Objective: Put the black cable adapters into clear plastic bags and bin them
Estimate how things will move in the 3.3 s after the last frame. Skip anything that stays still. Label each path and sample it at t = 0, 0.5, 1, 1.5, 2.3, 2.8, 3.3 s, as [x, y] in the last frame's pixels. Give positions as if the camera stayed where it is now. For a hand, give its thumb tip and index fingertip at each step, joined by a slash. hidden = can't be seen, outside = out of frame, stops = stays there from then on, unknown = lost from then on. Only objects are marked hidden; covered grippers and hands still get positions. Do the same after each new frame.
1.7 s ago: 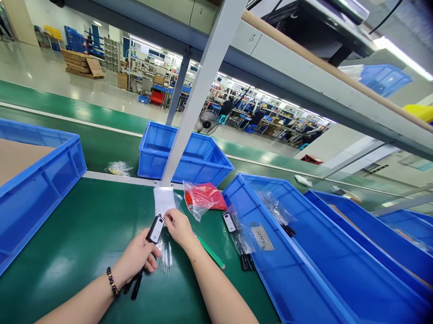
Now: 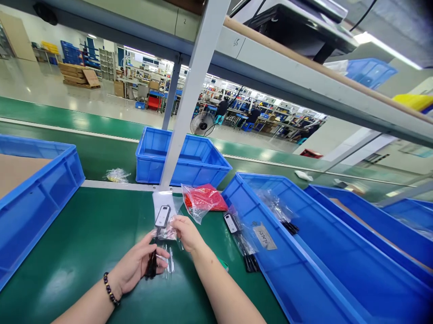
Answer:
black cable adapter with white label: [160, 226] [162, 232] [152, 245] [150, 238] [233, 229] [234, 234] [234, 234]
clear plastic bag: [164, 225] [167, 231] [158, 244] [156, 237] [237, 233] stops
left hand: [158, 243]/[161, 232] [160, 243]/[166, 235] [163, 253]/[161, 259] [161, 246]/[162, 244] [161, 248]/[167, 247] [163, 256]/[163, 248] [155, 250]/[160, 246]
right hand: [169, 223]/[171, 227] [166, 238]/[168, 245] [163, 228]/[164, 241] [156, 237]/[160, 242] [236, 219]/[239, 216] [177, 236]/[179, 232] [167, 260]/[173, 248]

